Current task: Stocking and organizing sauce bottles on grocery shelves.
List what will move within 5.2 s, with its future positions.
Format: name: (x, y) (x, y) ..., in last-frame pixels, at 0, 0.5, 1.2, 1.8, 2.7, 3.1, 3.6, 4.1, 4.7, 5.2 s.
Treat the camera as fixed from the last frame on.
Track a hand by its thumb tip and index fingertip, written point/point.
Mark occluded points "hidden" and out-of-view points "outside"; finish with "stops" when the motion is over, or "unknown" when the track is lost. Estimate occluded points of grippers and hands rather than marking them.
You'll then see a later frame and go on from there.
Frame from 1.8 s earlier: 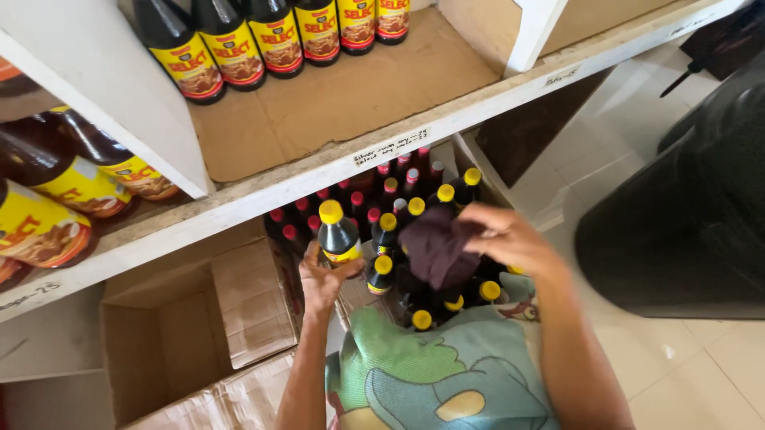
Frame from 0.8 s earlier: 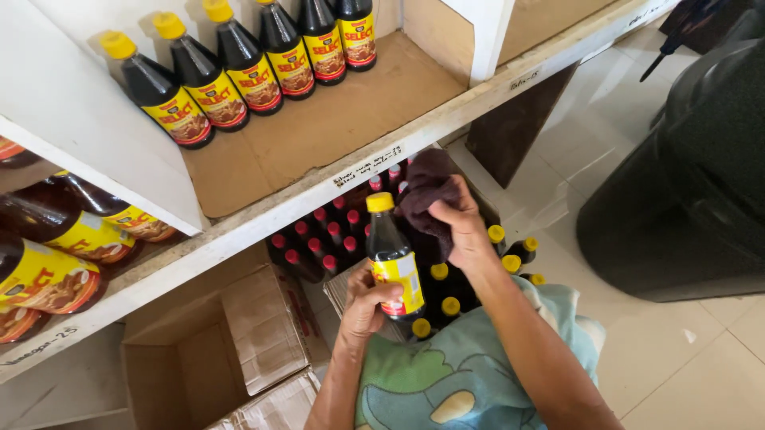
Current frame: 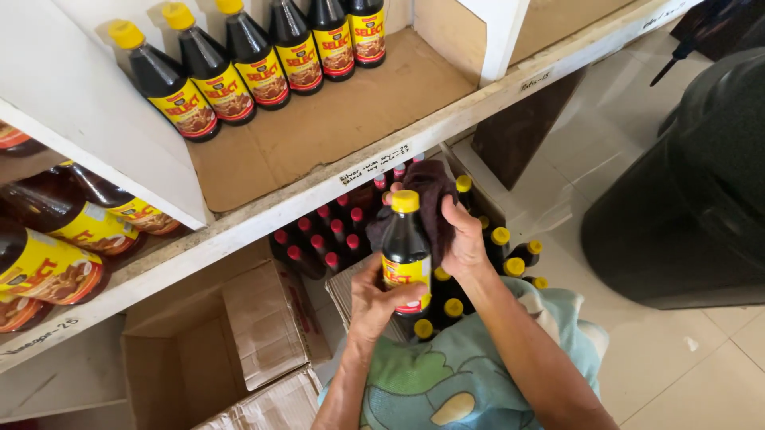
dark purple cloth: (428, 203) (419, 207) (381, 230) (403, 226) (411, 246) (428, 216) (403, 218) (431, 283) (434, 272) (434, 272)
yellow-capped soy sauce bottle: (406, 254) (406, 245) (383, 251) (373, 242) (365, 234) (366, 245) (381, 250) (366, 248) (362, 232) (352, 242)
left hand: (423, 288)/(412, 260) (418, 273)/(394, 235) (421, 276)/(383, 239) (408, 268)/(382, 248) (397, 256)/(350, 225) (394, 264)/(348, 238) (393, 273)/(360, 240) (386, 275)/(359, 241) (362, 255)/(369, 233) (299, 246)/(334, 221)
right hand: (455, 199)/(413, 176) (414, 211)/(425, 194) (373, 262)/(391, 233) (417, 222)/(412, 186) (410, 229)/(391, 226) (432, 213)/(424, 199) (400, 215)/(398, 211) (409, 280)/(414, 248) (376, 253)/(382, 214) (376, 303)/(358, 218)

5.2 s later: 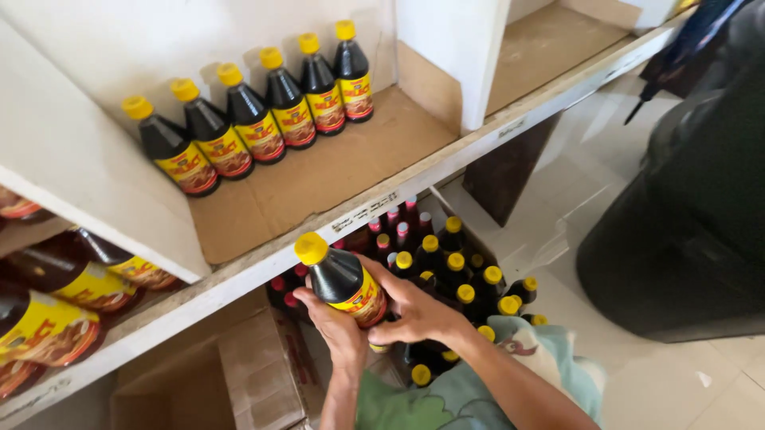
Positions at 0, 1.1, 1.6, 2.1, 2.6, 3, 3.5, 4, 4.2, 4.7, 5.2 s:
yellow-capped soy sauce bottle: (344, 283) (394, 97) (396, 88) (392, 78) (387, 76) (385, 74) (382, 72) stops
left hand: (296, 290)/(329, 264) (387, 167)/(362, 143) (395, 167)/(371, 148) (398, 169)/(373, 149) (399, 170)/(374, 150) (400, 171)/(375, 150) (398, 168)/(373, 150) (385, 164)/(370, 155) (384, 165)/(370, 159) (386, 164)/(375, 162) (392, 162)/(379, 159)
right hand: (370, 342)/(350, 260) (385, 137)/(401, 99) (388, 121)/(408, 87) (385, 113)/(404, 87) (380, 112)/(399, 84) (367, 120)/(391, 74) (362, 120)/(398, 87) (328, 129)/(342, 130) (328, 131)/(343, 130) (337, 132)/(344, 131) (365, 135)/(368, 129)

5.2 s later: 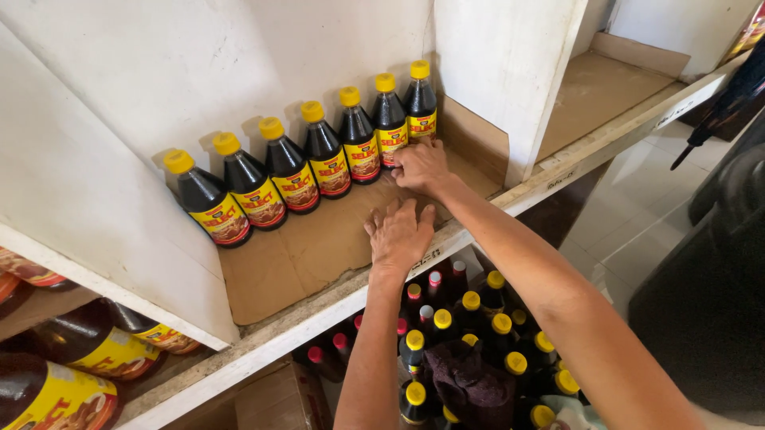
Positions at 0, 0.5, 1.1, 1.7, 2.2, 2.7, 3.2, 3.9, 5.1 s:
dark purple cloth: (469, 377) (469, 377) (469, 377) (469, 377) (442, 370) (400, 322) (439, 308) (468, 291) (438, 337)
yellow-capped soy sauce bottle: (415, 404) (415, 404) (415, 404) (415, 404) (388, 389) (414, 382) (436, 393) (447, 390) (422, 381)
left hand: (431, 209)/(415, 204) (431, 207)/(412, 200) (424, 206)/(402, 180) (405, 419)/(372, 370) (411, 398)/(384, 364) (438, 384)/(410, 344) (443, 410)/(439, 380) (461, 413)/(440, 377) (433, 391)/(428, 369)
right hand: (397, 176)/(399, 169) (400, 158)/(409, 159) (468, 258)/(468, 256) (435, 375)/(463, 353) (454, 374)/(462, 354) (409, 354)/(418, 318) (458, 291)/(452, 300) (500, 270)/(493, 267) (428, 308)/(424, 318)

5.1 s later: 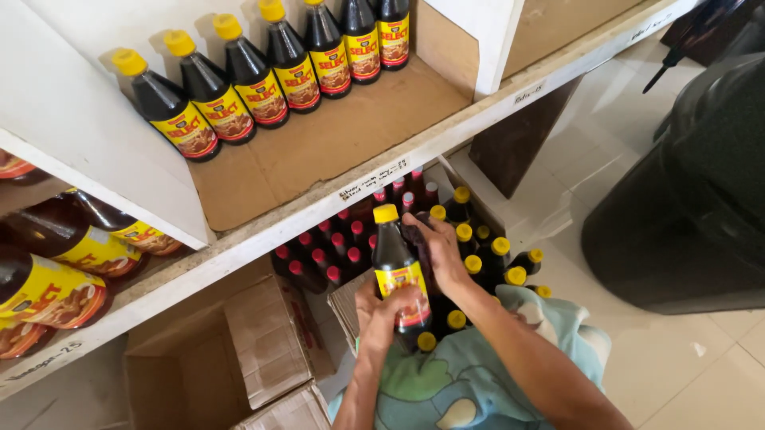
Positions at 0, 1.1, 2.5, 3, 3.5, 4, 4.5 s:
dark purple cloth: (417, 245) (409, 277) (382, 257) (404, 281) (436, 279) (457, 282) (457, 282)
yellow-capped soy sauce bottle: (399, 270) (364, 251) (333, 244) (342, 249) (359, 253) (387, 248) (406, 233)
left hand: (411, 290)/(407, 274) (399, 267)/(368, 249) (374, 273)/(334, 255) (385, 266)/(333, 243) (382, 275)/(347, 244) (400, 284)/(365, 231) (433, 262)/(392, 202)
right hand: (409, 219)/(405, 230) (406, 245)/(376, 253) (390, 279)/(374, 248) (410, 251)/(399, 259) (428, 291)/(425, 234) (408, 293)/(399, 236) (411, 268)/(416, 207)

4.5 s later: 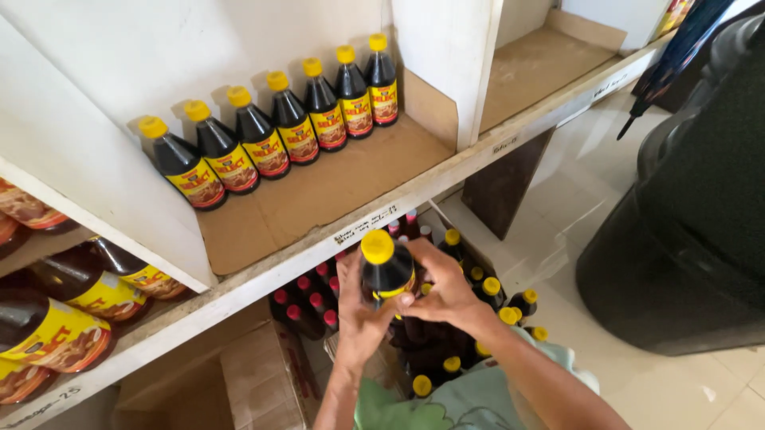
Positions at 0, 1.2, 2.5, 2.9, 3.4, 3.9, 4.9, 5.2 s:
dark purple cloth: (428, 340) (428, 340) (428, 340) (428, 340) (428, 340) (428, 340) (417, 307) (415, 311)
yellow-capped soy sauce bottle: (387, 270) (402, 89) (404, 76) (405, 117) stops
left hand: (413, 297)/(374, 242) (420, 129)/(394, 119) (425, 132)/(392, 119) (409, 129)/(382, 117) (402, 146)/(383, 130) (441, 298)/(439, 270) (421, 391)/(411, 356) (405, 378)/(402, 353)
right hand: (395, 303)/(398, 245) (400, 126)/(420, 95) (397, 118)/(426, 98) (422, 111)/(433, 94) (463, 144)/(433, 151) (429, 230)/(420, 217) (429, 345)/(431, 283) (436, 309)/(417, 288)

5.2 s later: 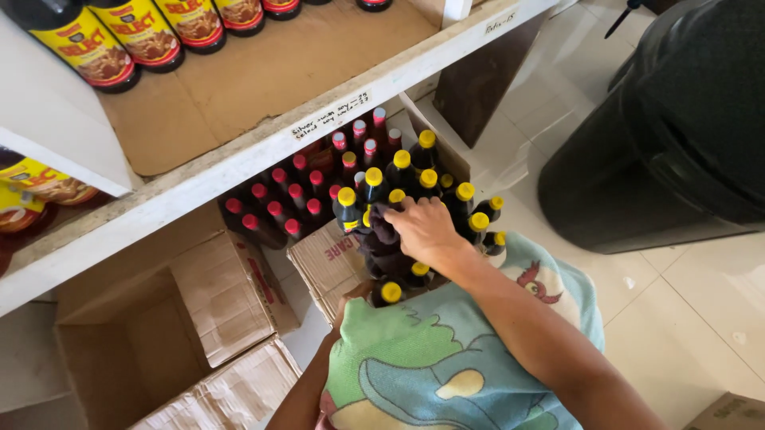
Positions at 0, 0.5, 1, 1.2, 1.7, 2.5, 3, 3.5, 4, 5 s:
dark purple cloth: (385, 236) (386, 186) (354, 200) (354, 200) (351, 199) (350, 193) (353, 201) (357, 201) (324, 231) (364, 218)
yellow-capped soy sauce bottle: (385, 296) (320, 231) (377, 240) (373, 243) (369, 233) (348, 213) (346, 212) (349, 220) (287, 231) (286, 233)
left hand: (371, 300)/(368, 277) (340, 247)/(321, 229) (370, 244)/(367, 228) (350, 247)/(366, 234) (376, 239)/(363, 229) (355, 243)/(330, 212) (366, 243)/(330, 218) (360, 255)/(331, 218) (341, 264)/(305, 217) (338, 243)/(279, 220)
right hand: (406, 233)/(385, 212) (419, 182)/(413, 155) (374, 187)/(356, 183) (374, 189)/(357, 194) (359, 193)/(349, 175) (357, 206)/(344, 162) (347, 205)/(353, 160) (355, 205)/(353, 160) (333, 262)/(315, 223) (360, 209)/(357, 190)

